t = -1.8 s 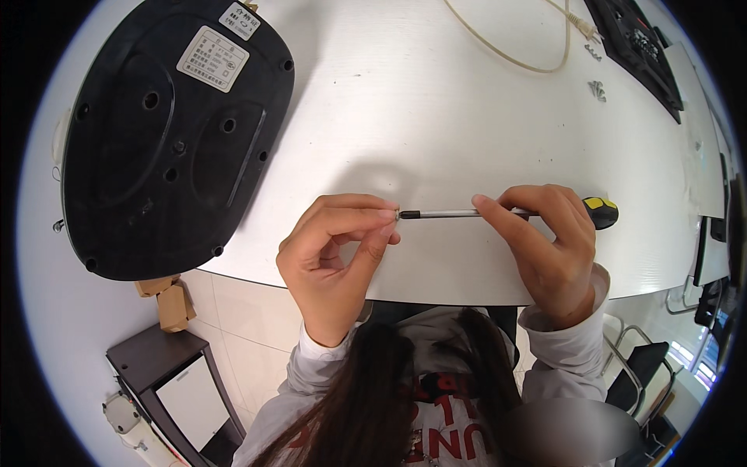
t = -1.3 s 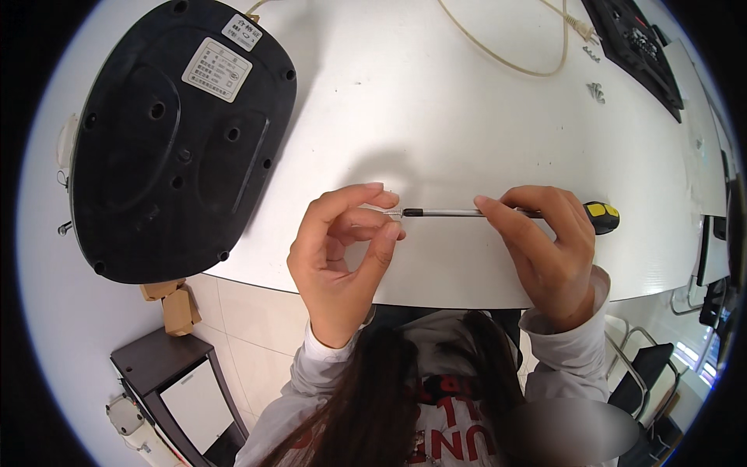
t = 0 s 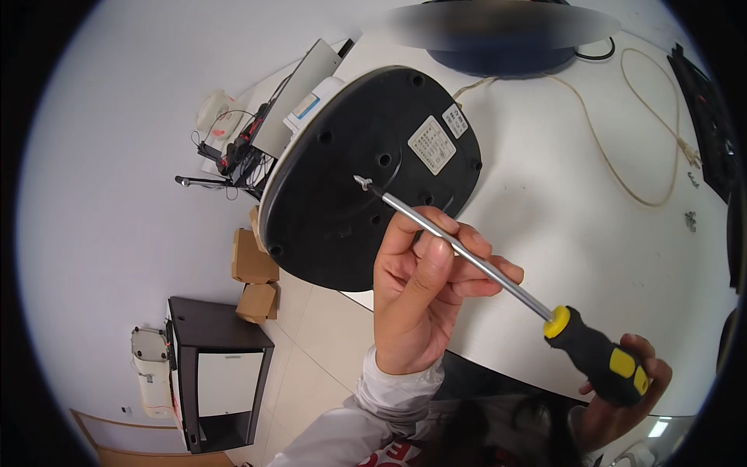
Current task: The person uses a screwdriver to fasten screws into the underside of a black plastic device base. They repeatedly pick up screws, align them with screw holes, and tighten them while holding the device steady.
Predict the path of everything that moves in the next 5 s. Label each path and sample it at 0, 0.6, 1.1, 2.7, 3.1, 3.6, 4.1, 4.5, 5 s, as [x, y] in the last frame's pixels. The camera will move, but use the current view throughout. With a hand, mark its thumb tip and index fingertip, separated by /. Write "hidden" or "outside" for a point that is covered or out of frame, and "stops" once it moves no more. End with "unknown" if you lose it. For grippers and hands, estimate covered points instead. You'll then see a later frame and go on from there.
black and yellow screwdriver: [549, 318] [518, 314] [481, 291] [459, 269] [462, 259] [467, 254] [456, 266] [474, 247] [461, 260]
small silver screw: [362, 182] [338, 156] [325, 142] hidden hidden hidden hidden hidden hidden
left hand: [420, 245]/[440, 218] [280, 240]/[254, 228] [313, 176]/[281, 151] [312, 181]/[279, 154] [312, 179]/[280, 154] [310, 174]/[280, 147] [314, 181]/[280, 153] [317, 184]/[280, 155] [533, 304]/[563, 307]
right hand: [613, 399]/[650, 348] [612, 442]/[661, 358] [633, 409]/[607, 321] [512, 440]/[602, 335] [498, 425]/[620, 340] [538, 418]/[618, 318] [518, 431]/[608, 335] [581, 410]/[631, 300] [551, 463]/[624, 319]

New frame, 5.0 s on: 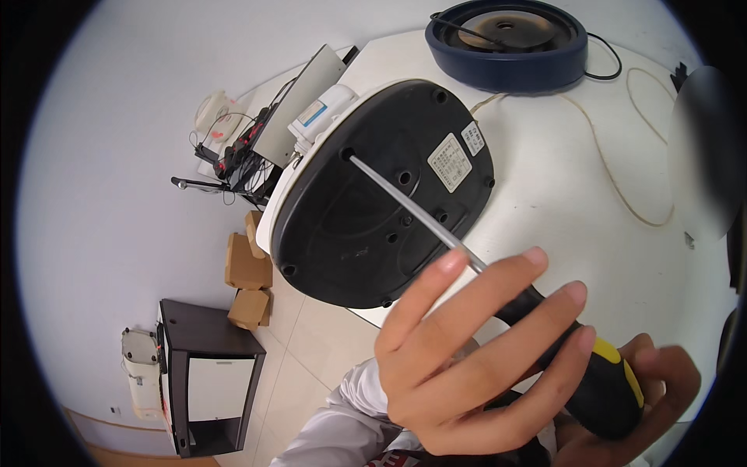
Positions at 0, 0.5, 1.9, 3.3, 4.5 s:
black and yellow screwdriver: [497, 283] [491, 270] [490, 270] [501, 262] [468, 339]
left hand: [558, 323]/[594, 326] [593, 368]/[605, 387] [571, 356]/[604, 401] [564, 334]/[586, 365] [581, 371]/[605, 403]
right hand: [583, 464]/[643, 334] [566, 449]/[646, 387] [562, 404]/[614, 389] [535, 451]/[656, 345] outside/[612, 395]

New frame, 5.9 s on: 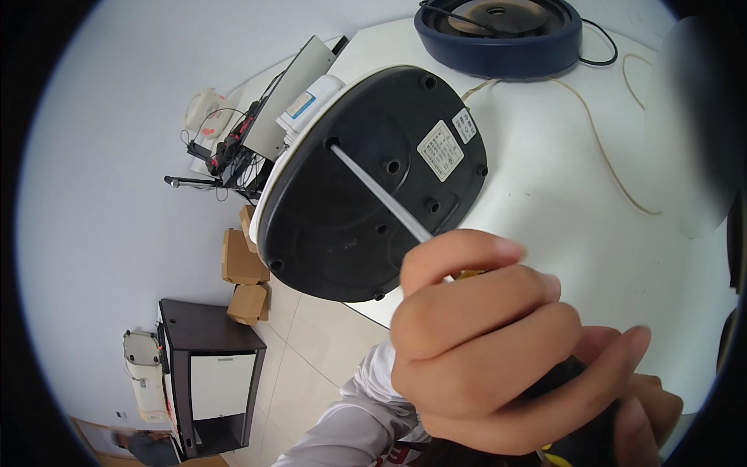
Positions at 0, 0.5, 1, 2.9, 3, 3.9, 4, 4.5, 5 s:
black and yellow screwdriver: [461, 272] [462, 265] [465, 273] [526, 237] [519, 240] [547, 210] [541, 217] [477, 222] [471, 189]
left hand: [575, 310]/[571, 289] [322, 183]/[293, 152] [325, 174]/[301, 145] [357, 174]/[325, 120] [355, 174]/[323, 121] [357, 169]/[329, 124] [361, 162]/[331, 122] [338, 153]/[317, 125] [329, 146]/[337, 102]
right hand: outside/[621, 420] [554, 426]/[657, 312] [541, 445]/[633, 389] [621, 328]/[623, 336] [610, 346]/[610, 349] [664, 275]/[608, 302] [603, 338]/[619, 267] [561, 300]/[592, 283] [565, 273]/[604, 236]

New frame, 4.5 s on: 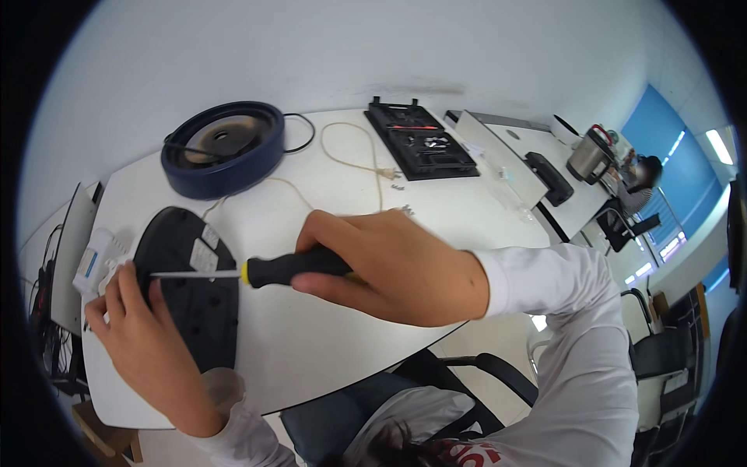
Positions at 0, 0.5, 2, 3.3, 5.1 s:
black and yellow screwdriver: [246, 273] [234, 258] [256, 261] [379, 293] [374, 292]
left hand: [146, 287]/[126, 267] [135, 286]/[132, 246] [156, 279]/[133, 251] [141, 293]/[123, 265] unknown
right hand: [305, 279]/[318, 266] [304, 274]/[305, 242] [325, 275]/[321, 234] [407, 311]/[401, 287] [419, 210]/[422, 206]

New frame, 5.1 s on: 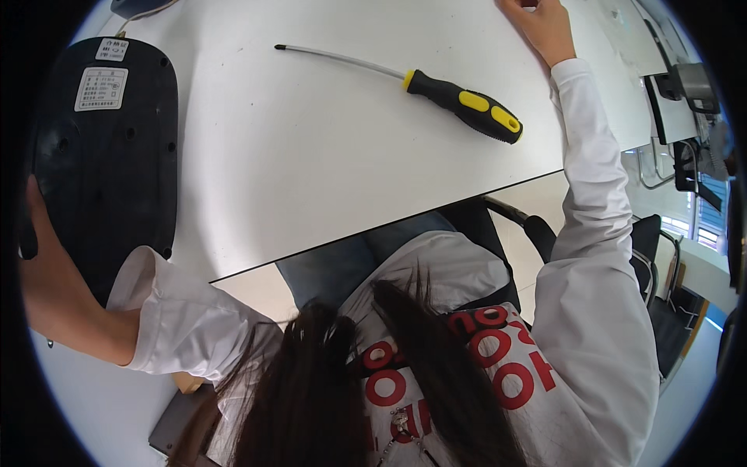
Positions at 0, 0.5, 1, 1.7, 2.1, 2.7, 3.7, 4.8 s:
right hand: outside [542, 10]/[529, 3] [532, 270]/[540, 249] [466, 267]/[465, 246] [493, 303]/[492, 300] [504, 316]/[502, 313] [513, 305]/[509, 294] [521, 234]/[520, 233]

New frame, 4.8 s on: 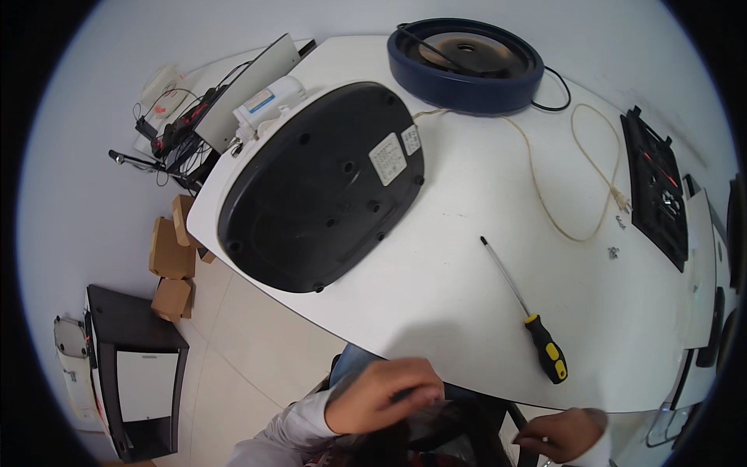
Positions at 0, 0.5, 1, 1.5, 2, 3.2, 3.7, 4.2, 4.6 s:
black and yellow screwdriver: [531, 318] [524, 323] [536, 336] [534, 335] [532, 336] [535, 335] stops
left hand: [433, 392]/[434, 392] [434, 307]/[439, 297] [430, 303]/[434, 291] [430, 301]/[439, 291] [426, 308]/[435, 299] [432, 311]/[445, 304] [431, 304]/[438, 296] [436, 300]/[437, 288] [433, 298]/[436, 286]
right hand: [522, 435]/[522, 434] [533, 365]/[551, 336] [557, 361]/[566, 333] [555, 359]/[564, 333] [555, 359]/[562, 332] [561, 357]/[564, 330] outside outside outside

